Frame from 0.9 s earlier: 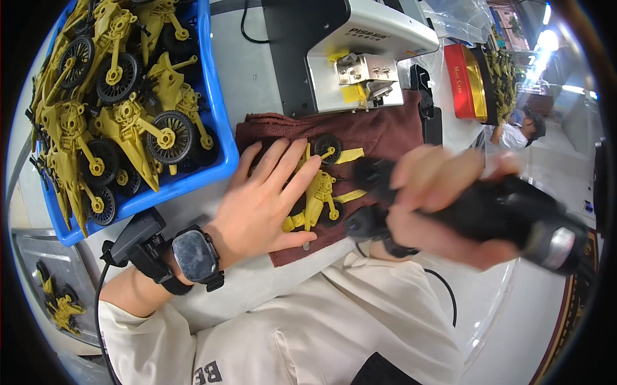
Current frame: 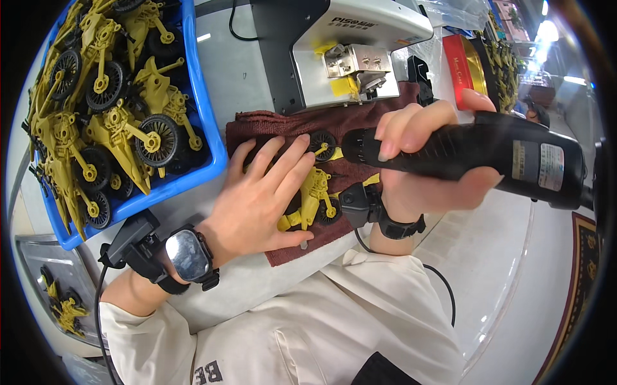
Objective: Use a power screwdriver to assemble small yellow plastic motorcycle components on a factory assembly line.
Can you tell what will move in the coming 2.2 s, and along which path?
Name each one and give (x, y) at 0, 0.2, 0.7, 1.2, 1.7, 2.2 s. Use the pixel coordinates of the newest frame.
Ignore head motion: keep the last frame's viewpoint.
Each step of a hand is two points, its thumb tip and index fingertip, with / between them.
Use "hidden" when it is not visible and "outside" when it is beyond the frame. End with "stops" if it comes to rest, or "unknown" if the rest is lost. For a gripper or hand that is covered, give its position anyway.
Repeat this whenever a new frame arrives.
black power screwdriver: (468, 154) (463, 137) (508, 172) (473, 273) (452, 269) (447, 258)
right hand: (515, 206)/(470, 80) (507, 173)/(446, 65) (558, 253)/(566, 125) (485, 325)/(510, 215) (459, 322)/(480, 233) (417, 291)/(452, 219)

